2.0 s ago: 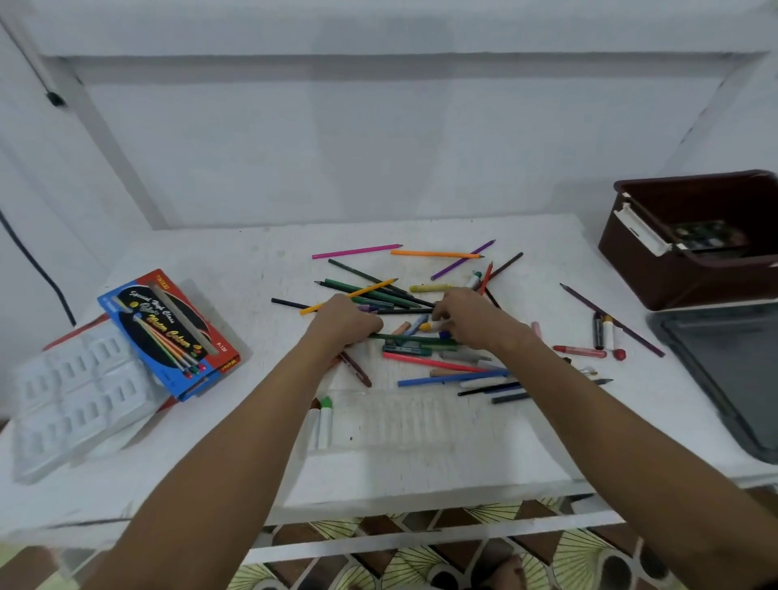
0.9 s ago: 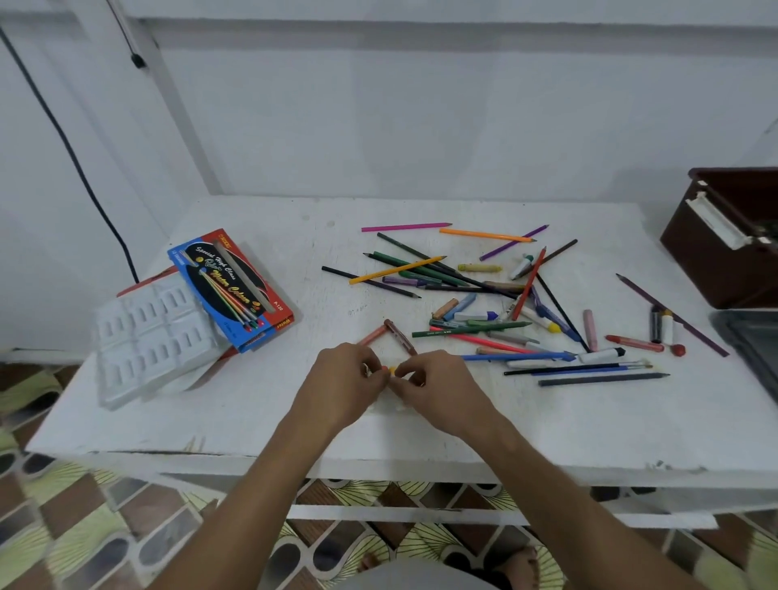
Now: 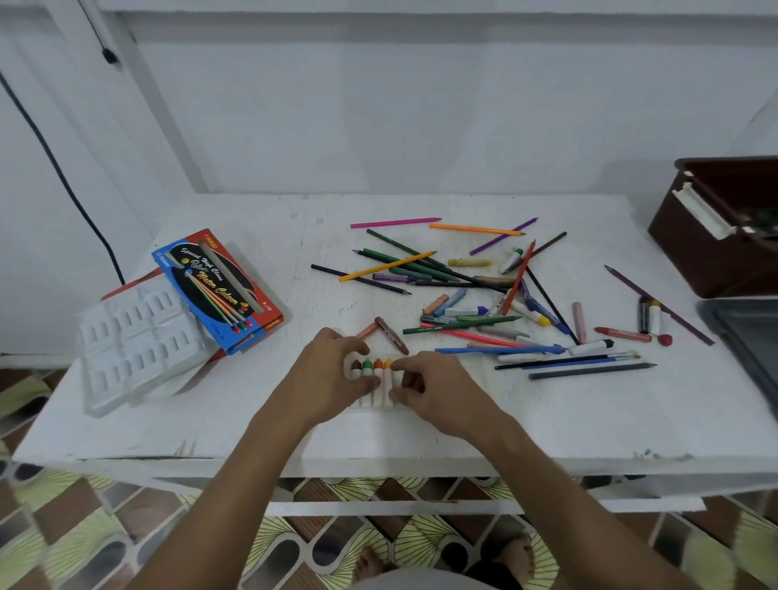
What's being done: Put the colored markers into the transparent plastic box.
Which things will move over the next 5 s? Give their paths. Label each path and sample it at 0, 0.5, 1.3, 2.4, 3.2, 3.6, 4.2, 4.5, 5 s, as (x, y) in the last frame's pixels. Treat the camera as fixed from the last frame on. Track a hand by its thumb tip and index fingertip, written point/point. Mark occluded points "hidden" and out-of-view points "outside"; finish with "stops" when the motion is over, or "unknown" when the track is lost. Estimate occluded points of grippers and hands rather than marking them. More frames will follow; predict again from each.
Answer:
white marker with dark blue cap: (467, 311) (467, 311) (471, 303) (402, 371) (399, 379) stops
white marker with yellow cap: (531, 314) (534, 310) (564, 320) (416, 380) stops
left hand: (381, 372)/(369, 342) (465, 303)/(461, 293) (473, 302)/(466, 294) (408, 365)/(399, 363) (393, 373)/(397, 364) (397, 383)/(401, 365) (401, 387)/(404, 356) (399, 377)/(401, 352) (482, 352)/(481, 340)
right hand: (388, 383)/(385, 355) (536, 317)/(534, 303) (560, 319)/(556, 314) (419, 370)/(417, 356) (413, 386)/(408, 359) (411, 383)/(407, 357) (411, 383)/(406, 352) (415, 380)/(407, 354) (529, 347)/(520, 332)

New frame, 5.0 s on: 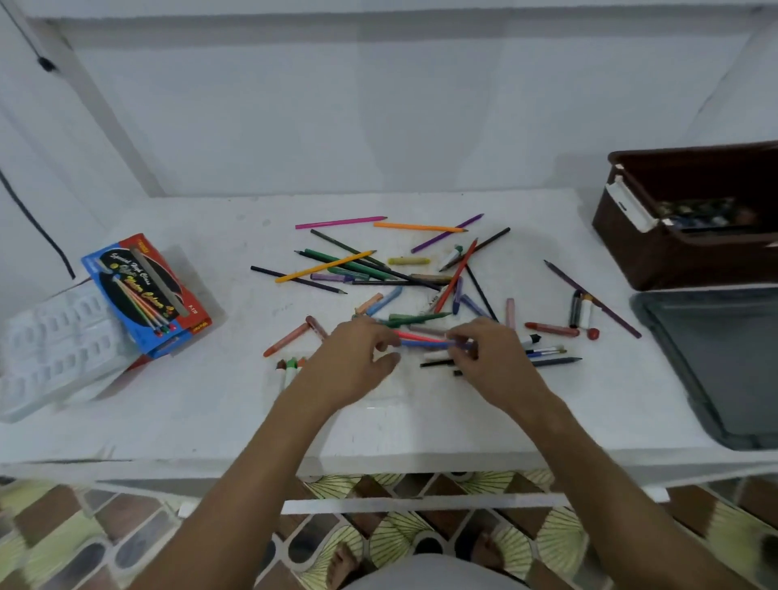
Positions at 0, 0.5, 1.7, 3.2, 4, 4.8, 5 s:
white marker with white cap: hidden hidden (334, 356) (346, 367) hidden (348, 372) (348, 372)
white marker with light blue cap: hidden hidden (383, 353) (357, 371) hidden (357, 371) (357, 371)
white marker with red cap: (593, 324) (593, 324) (593, 324) (593, 324) hidden (603, 324) (616, 324)
left hand: (399, 350)/(402, 338) (445, 349)/(437, 345) (332, 356)/(329, 349) (353, 377)/(345, 342) (465, 333)/(460, 315) (530, 337)/(524, 334) (528, 327)/(520, 316)
right hand: (449, 344)/(443, 329) (487, 339)/(479, 335) (366, 356)/(373, 344) (351, 378)/(350, 351) (524, 332)/(520, 315) (597, 330)/(605, 328) (612, 324)/(616, 311)

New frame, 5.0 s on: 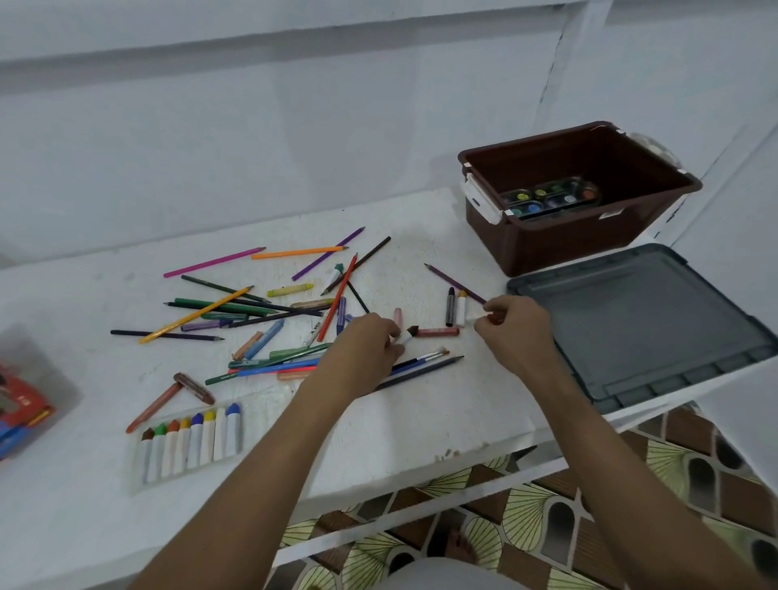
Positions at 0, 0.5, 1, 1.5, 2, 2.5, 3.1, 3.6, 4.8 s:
white marker with black cap: (405, 337) (263, 358) (236, 414) (246, 424) (247, 417) stops
white marker with red cap: (484, 316) (306, 358) (259, 417) (257, 423) (260, 422) (261, 414) stops
white marker with green cap: (333, 277) (333, 277) (333, 277) (333, 277) (333, 277) (333, 277) (333, 277) (335, 275) (265, 412)
white marker with ochre cap: (462, 309) (462, 309) (462, 309) (462, 309) (462, 309) (462, 309) (461, 303) (461, 303) (279, 409)
left hand: (402, 338)/(399, 326) (266, 367)/(259, 358) (238, 414)/(231, 407) (237, 418)/(226, 401) (245, 433)/(229, 390) (247, 411)/(234, 376) (324, 279)/(320, 276) (332, 277)/(324, 289) (266, 401)/(264, 406)
right hand: (481, 317)/(484, 303) (300, 369)/(299, 346) (246, 405)/(252, 394) (252, 435)/(256, 410) (253, 426)/(247, 397) (267, 407)/(262, 387) (448, 303)/(449, 297) (455, 311)/(464, 314) (274, 408)/(278, 386)

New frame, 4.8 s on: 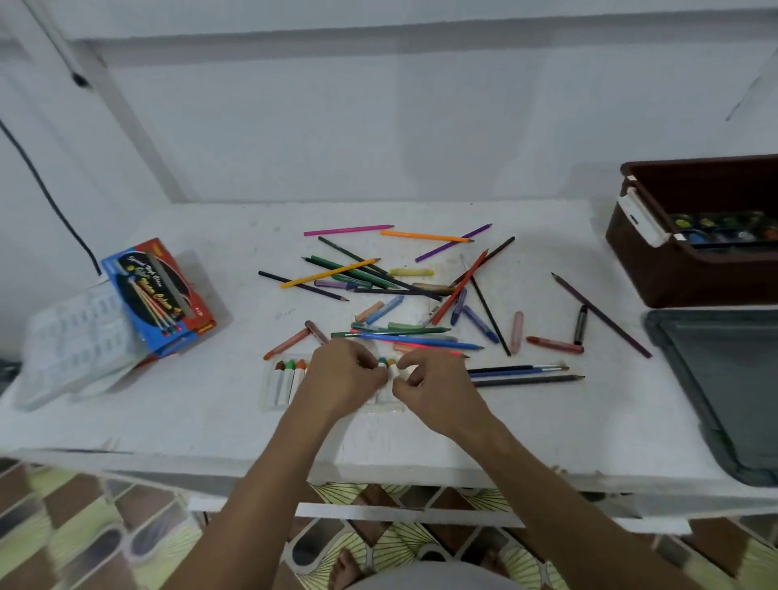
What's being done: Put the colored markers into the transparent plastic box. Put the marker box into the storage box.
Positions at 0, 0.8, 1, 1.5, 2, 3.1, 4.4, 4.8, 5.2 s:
clear plastic marker tray: (367, 401) (367, 401) (367, 401) (340, 379) (336, 379) (330, 380) (331, 389) (349, 385) (349, 378)
blue and red marker box: (158, 297) (158, 297) (158, 297) (158, 297) (150, 286) (248, 307) (419, 293) (471, 331) (501, 325)
left hand: (386, 365)/(381, 369) (388, 382)/(376, 351) (386, 382)/(374, 354) (290, 366)/(283, 350) (213, 303)/(134, 305) (253, 338)/(212, 316) (385, 352)/(385, 311) (353, 422)/(367, 341) (361, 404)/(368, 335)
right hand: (393, 374)/(396, 355) (392, 380)/(392, 350) (390, 379)/(390, 352) (368, 378)/(372, 345) (336, 396)/(349, 342) (337, 397)/(349, 346) (400, 326)/(418, 263) (482, 377)/(456, 299) (460, 316)/(502, 302)

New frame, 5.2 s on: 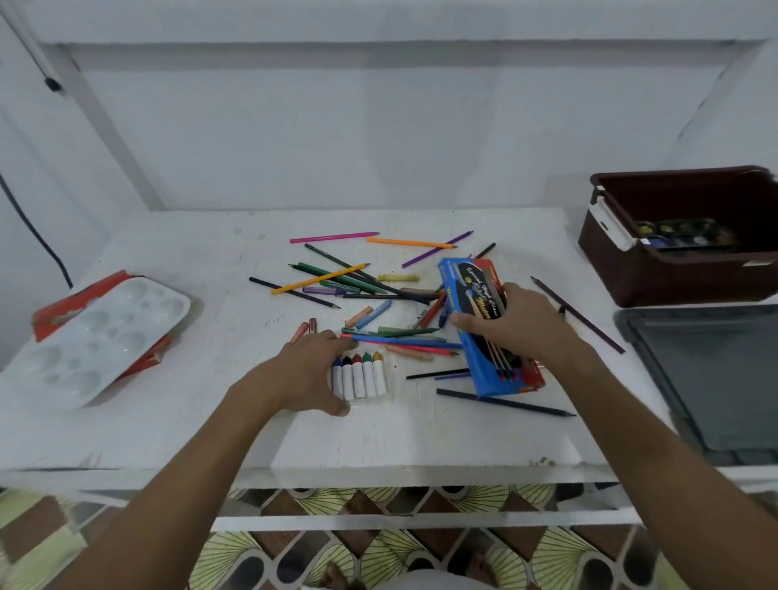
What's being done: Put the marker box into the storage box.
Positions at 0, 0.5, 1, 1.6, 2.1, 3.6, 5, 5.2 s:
clear plastic marker tray: (343, 382) (347, 374) (383, 331) (390, 318) (402, 330) hidden hidden hidden
blue and red marker box: (489, 326) (473, 343) (479, 310) (499, 311) (493, 321) (474, 325) (726, 244) (725, 246)
white marker with black cap: (348, 380) (353, 369) (391, 327) (397, 313) (409, 327) hidden hidden hidden
white marker with red cap: (359, 378) (363, 367) (400, 323) (407, 311) (419, 327) hidden hidden hidden
white marker with green cap: (370, 376) (373, 364) (411, 321) (416, 308) (429, 327) hidden hidden hidden
white marker with ochre cap: (379, 373) (383, 361) (421, 317) (427, 305) hidden hidden hidden hidden
left hand: (355, 408)/(360, 339) (363, 396)/(362, 342) (397, 355)/(395, 315) (401, 345)/(398, 299) (415, 355)/(428, 298) (421, 316)/(415, 301) (672, 243)/(651, 242) (663, 249)/(646, 247)
right hand: (451, 317)/(488, 304) (495, 361)/(464, 298) (477, 353)/(443, 287) (471, 338)/(469, 271) (468, 351)/(460, 286) (523, 331)/(532, 309) (743, 252)/(765, 256) (732, 256)/(740, 259)

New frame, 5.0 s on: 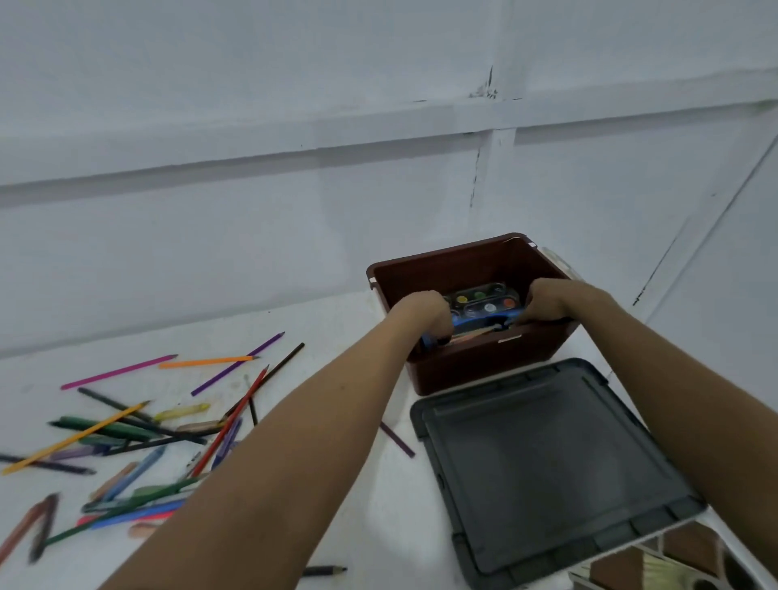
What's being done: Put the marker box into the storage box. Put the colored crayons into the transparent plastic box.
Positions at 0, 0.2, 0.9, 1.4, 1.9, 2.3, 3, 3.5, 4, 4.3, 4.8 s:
blue and red marker box: (474, 326) (480, 324) (445, 339) hidden hidden hidden hidden hidden hidden hidden hidden
left hand: (438, 327)/(429, 325) (440, 331)/(432, 328) (329, 293)/(323, 285) outside outside outside outside outside unknown
right hand: (508, 322)/(531, 320) (503, 325)/(516, 324) (363, 295)/(358, 287) outside outside outside outside outside unknown

